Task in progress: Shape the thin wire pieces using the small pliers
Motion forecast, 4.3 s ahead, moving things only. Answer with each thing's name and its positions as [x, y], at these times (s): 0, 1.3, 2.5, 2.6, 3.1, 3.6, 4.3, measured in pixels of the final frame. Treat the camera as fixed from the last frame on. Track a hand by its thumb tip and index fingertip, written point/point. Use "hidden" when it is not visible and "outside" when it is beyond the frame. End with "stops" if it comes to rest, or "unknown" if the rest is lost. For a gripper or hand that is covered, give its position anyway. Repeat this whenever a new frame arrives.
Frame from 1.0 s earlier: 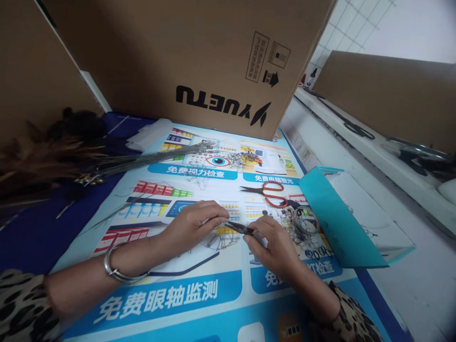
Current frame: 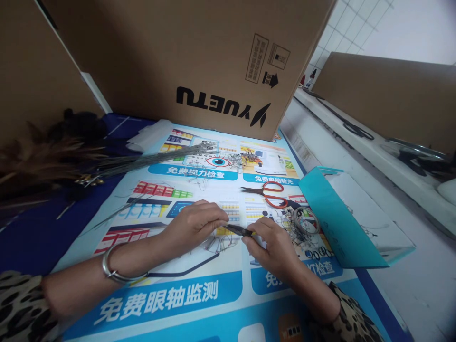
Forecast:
tangle of thin wire: [217, 237] [207, 237] [208, 238] [208, 238] [212, 240] stops
left hand: [223, 220]/[227, 222] [226, 219]/[229, 217] [226, 223]/[226, 226] [226, 222]/[225, 227] [225, 224]/[224, 229] stops

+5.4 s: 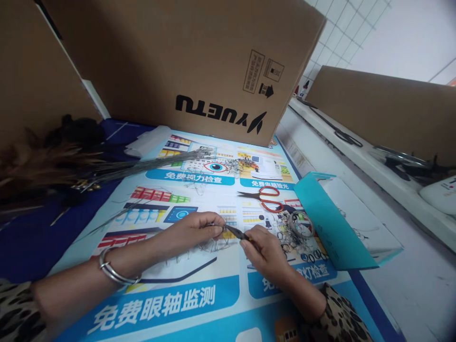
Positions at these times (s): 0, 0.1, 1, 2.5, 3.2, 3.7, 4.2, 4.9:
small needle-nose pliers: [239, 235] [240, 234] [239, 233] [227, 239] [227, 245] [232, 241] [241, 215] [234, 220]
tangle of thin wire: [214, 241] [215, 240] [200, 222] [194, 209] [195, 208] [194, 211] [199, 228] [199, 228]
left hand: [224, 228]/[225, 232] [225, 226]/[226, 232] [210, 201]/[215, 209] [193, 193]/[198, 202] [195, 194]/[200, 202] [196, 195]/[203, 201] [204, 206]/[207, 215] [204, 206]/[206, 216]
right hand: [246, 242]/[246, 245] [246, 241]/[247, 245] [245, 241]/[244, 240] [234, 243]/[237, 239] [235, 248]/[241, 251] [241, 246]/[241, 241] [248, 221]/[247, 214] [239, 227]/[237, 221]

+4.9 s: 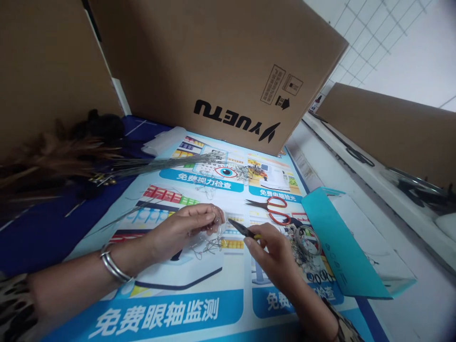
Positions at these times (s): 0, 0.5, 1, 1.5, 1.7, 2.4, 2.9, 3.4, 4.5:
tangle of thin wire: [212, 237] [208, 247] [213, 236] [217, 233] [217, 235] [217, 236] [215, 235] [213, 243] [215, 242]
left hand: [218, 215]/[221, 226] [221, 223]/[224, 236] [220, 215]/[226, 221] [218, 210]/[222, 216] [218, 211]/[223, 216] [219, 213]/[223, 216] [223, 218]/[226, 218] [224, 224]/[226, 222] [222, 222]/[225, 221]
right hand: [250, 239]/[248, 232] [246, 241]/[242, 241] [253, 234]/[250, 237] [253, 240]/[249, 243] [252, 240]/[248, 245] [251, 241]/[246, 244] [251, 241]/[246, 245] [251, 241]/[247, 246] [247, 245]/[244, 249]

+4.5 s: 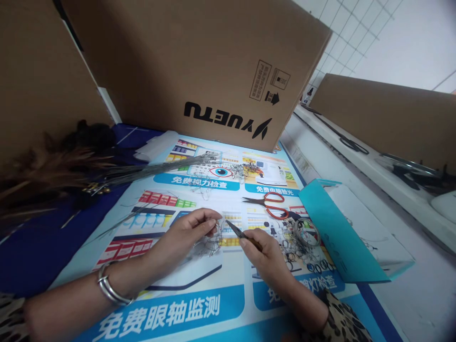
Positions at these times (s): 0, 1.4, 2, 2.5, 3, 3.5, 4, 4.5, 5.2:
tangle of thin wire: [212, 240] [212, 253] [209, 250] [205, 252] [208, 251] stops
left hand: [216, 221]/[221, 219] [219, 223]/[223, 228] [214, 220]/[217, 223] [214, 220]/[214, 222] [212, 216]/[217, 217] [213, 218]/[218, 220] stops

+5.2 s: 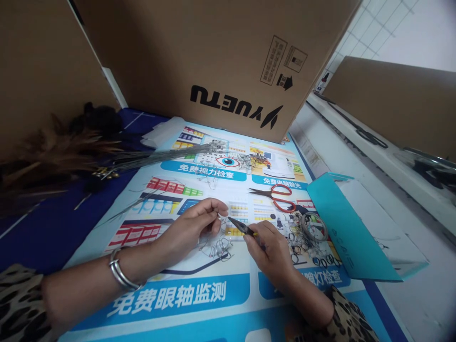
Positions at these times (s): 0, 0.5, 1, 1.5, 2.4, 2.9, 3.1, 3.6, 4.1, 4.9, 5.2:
tangle of thin wire: [217, 242] [217, 241] [218, 243] [228, 243] [230, 242] [230, 243] [230, 241] [231, 243] [231, 249] [227, 252] [226, 249]
left hand: [220, 212]/[226, 211] [220, 211]/[226, 211] [223, 214]/[229, 216] [228, 221]/[233, 221] [227, 222]/[230, 221] [228, 222]/[233, 211] [228, 222]/[230, 213] [228, 228]/[229, 223] [229, 232]/[235, 228] [230, 232]/[229, 235] [228, 229]/[226, 233]

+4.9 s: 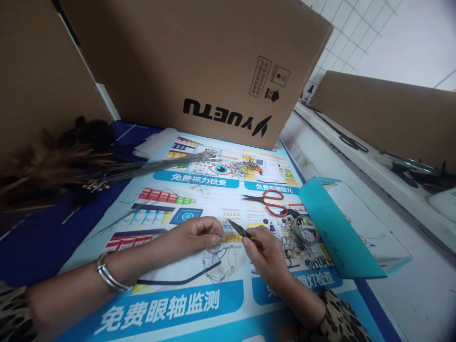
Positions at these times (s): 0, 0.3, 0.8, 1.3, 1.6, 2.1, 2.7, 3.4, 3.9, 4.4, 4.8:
small needle-nose pliers: [242, 231] [240, 231] [239, 230] [239, 230] [238, 230] [239, 231] [241, 231] [239, 231] [250, 234] [254, 236] [250, 237]
left hand: [222, 238]/[221, 241] [220, 236]/[218, 240] [218, 235]/[222, 235] [215, 236]/[224, 236] [216, 236]/[224, 236] [216, 238]/[224, 236] [214, 247]/[224, 236] [206, 245]/[205, 248] [206, 244]/[201, 251] [204, 243]/[200, 250] [205, 242]/[203, 248]
right hand: [247, 239]/[244, 238] [247, 240]/[244, 238] [245, 239]/[242, 237] [243, 239]/[242, 238] [243, 240]/[242, 239] [244, 239]/[243, 238] [246, 239]/[243, 239] [245, 240]/[243, 238] [258, 240]/[256, 236] [261, 241]/[262, 238] [258, 243]/[259, 241]

